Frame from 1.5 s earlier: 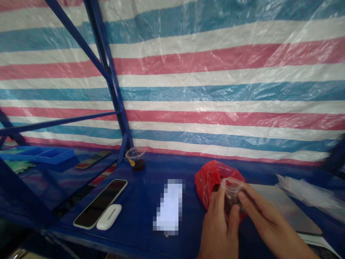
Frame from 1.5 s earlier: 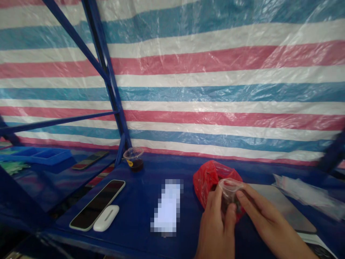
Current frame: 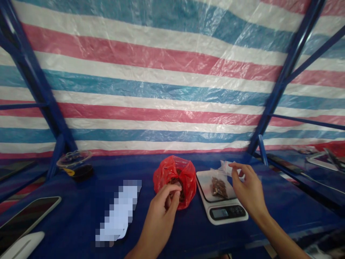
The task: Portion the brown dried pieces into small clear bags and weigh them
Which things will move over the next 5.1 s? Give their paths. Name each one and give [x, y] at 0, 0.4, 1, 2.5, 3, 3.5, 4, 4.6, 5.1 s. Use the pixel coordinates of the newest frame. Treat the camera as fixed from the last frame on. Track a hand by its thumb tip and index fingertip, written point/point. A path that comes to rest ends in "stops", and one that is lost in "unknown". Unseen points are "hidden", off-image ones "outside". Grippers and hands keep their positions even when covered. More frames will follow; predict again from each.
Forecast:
small clear zip bag (first): [218, 186] [218, 186] [216, 184] [187, 203] [189, 204] [187, 197] [195, 163] [198, 163] [201, 164]
red plastic bag of dried pieces: [175, 181] [175, 181] [175, 181] [175, 181] [175, 181] [175, 181] [175, 183] [171, 175] [176, 177]
left hand: [180, 191]/[183, 193] [183, 192]/[185, 195] [191, 191]/[190, 185] [181, 186]/[184, 192] [183, 188]/[184, 199] [182, 184]/[187, 193] [166, 186]/[167, 175] [153, 182]/[154, 172] [162, 185]/[162, 180]
right hand: [234, 169]/[228, 165] [235, 169]/[229, 166] [219, 169]/[217, 174] [183, 188]/[183, 197] [186, 191]/[187, 201] [191, 185]/[190, 193] [196, 155]/[196, 159] [195, 169]/[192, 171] [231, 163]/[230, 162]

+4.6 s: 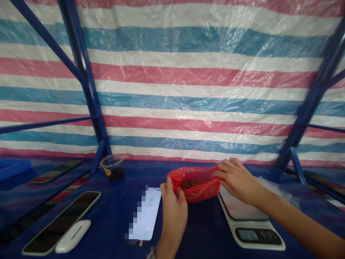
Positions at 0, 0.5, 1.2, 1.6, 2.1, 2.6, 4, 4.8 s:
small clear zip bag (second): hidden [254, 181] [235, 177] [214, 195] [180, 190] [183, 205] [192, 202] [191, 205]
red plastic bag of dried pieces: [194, 184] [203, 187] [202, 190] stops
small clear scoop cup: [202, 196] [202, 196] hidden hidden [202, 188] [198, 189] [199, 196] [201, 197]
left hand: [176, 189]/[176, 179] [187, 194]/[187, 189] [220, 205]/[211, 185] [215, 200]/[206, 182] [180, 181]/[169, 171] [185, 201]/[189, 197] [191, 205]/[191, 183] [198, 201]/[192, 182]
right hand: [217, 181]/[214, 182] [258, 177]/[256, 176] [241, 178]/[238, 179] [219, 198]/[216, 199] [208, 189]/[201, 191] [207, 202]/[193, 198] [204, 201]/[193, 192] [205, 203]/[196, 194]

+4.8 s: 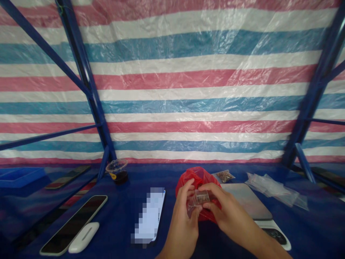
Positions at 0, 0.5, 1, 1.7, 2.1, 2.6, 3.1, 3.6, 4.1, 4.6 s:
small clear zip bag (second): [192, 205] [192, 205] [191, 207] [200, 215] [199, 212] [185, 201] [185, 205] [184, 212] [183, 200] [191, 208]
left hand: [199, 201]/[192, 182] [201, 202]/[199, 191] [202, 199]/[193, 181] [208, 207]/[201, 185] [207, 204]/[200, 184] [190, 196]/[186, 184] [189, 195]/[184, 191] [188, 195]/[185, 194] [187, 195]/[182, 184] [197, 208]/[191, 185]
right hand: [206, 202]/[196, 194] [207, 200]/[197, 194] [205, 204]/[194, 196] [211, 204]/[198, 200] [211, 201]/[200, 197] [213, 197]/[198, 192] [213, 206]/[203, 201] [206, 208]/[200, 201] [211, 201]/[200, 191] [208, 204]/[191, 195]

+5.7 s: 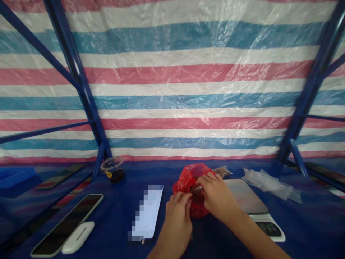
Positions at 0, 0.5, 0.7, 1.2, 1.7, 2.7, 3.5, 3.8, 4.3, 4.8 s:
small clear zip bag (second): hidden [182, 214] [182, 213] [180, 201] [194, 204] [185, 197] [173, 188] [176, 190] [186, 196] [190, 199]
small clear scoop cup: [197, 189] [192, 191] [195, 191] [196, 188] [198, 198] [199, 185] [195, 185] [192, 187] [193, 190] [192, 195]
left hand: [189, 201]/[196, 196] [179, 190]/[183, 186] [181, 191]/[183, 184] [181, 196]/[182, 182] [190, 208]/[197, 184] [189, 197]/[189, 189] [175, 188]/[177, 187] [178, 187]/[178, 188] [185, 195]/[189, 194] [192, 199]/[192, 196]
right hand: [207, 193]/[198, 190] [199, 195]/[191, 190] [201, 197]/[192, 192] [200, 191]/[198, 188] [199, 203]/[194, 197] [205, 188]/[195, 186] [201, 189]/[189, 183] [198, 190]/[189, 187] [200, 194]/[185, 186] [200, 195]/[181, 196]

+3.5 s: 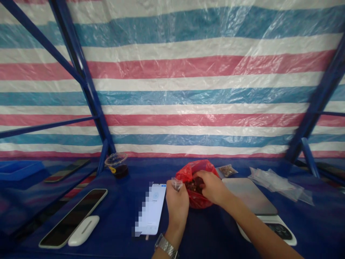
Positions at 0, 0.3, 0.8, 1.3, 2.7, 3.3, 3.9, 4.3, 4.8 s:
small clear zip bag (second): [177, 185] [179, 186] [190, 194] [194, 197] [197, 193] [208, 196] [210, 204] [212, 202] [220, 212]
small clear scoop cup: [198, 182] [196, 184] [198, 188] [197, 192] hidden hidden hidden hidden hidden
left hand: [179, 185]/[181, 184] [182, 184]/[182, 185] [189, 193]/[194, 191] [196, 196]/[197, 194] [206, 194]/[193, 179] [204, 187]/[210, 189] [207, 186]/[210, 193] [210, 188]/[211, 195] [216, 193]/[218, 201]
right hand: [205, 187]/[193, 181] [202, 188]/[193, 184] [205, 192]/[190, 184] [205, 193]/[186, 194] [205, 188]/[202, 193] [218, 185]/[211, 175] [211, 186]/[212, 178] [210, 188]/[211, 180] [221, 191]/[219, 181]

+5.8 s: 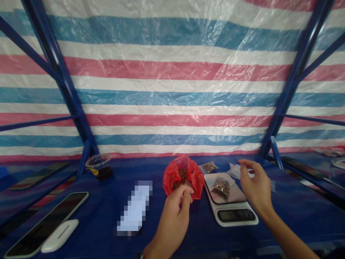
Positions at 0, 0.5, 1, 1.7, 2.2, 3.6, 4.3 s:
small clear zip bag (second): [221, 187] [221, 187] [221, 187] [220, 183] [203, 188] [188, 172] [188, 171]
left hand: [189, 187]/[194, 196] [191, 189]/[195, 198] [191, 190]/[195, 200] [191, 189]/[196, 198] [196, 185]/[196, 195] [172, 182]/[174, 183] [161, 179]/[164, 181]
right hand: [242, 165]/[237, 162] [243, 166]/[237, 163] [232, 174]/[227, 172] [224, 171]/[223, 176] [189, 193]/[193, 197] [188, 169]/[195, 162] [189, 171]/[190, 162]

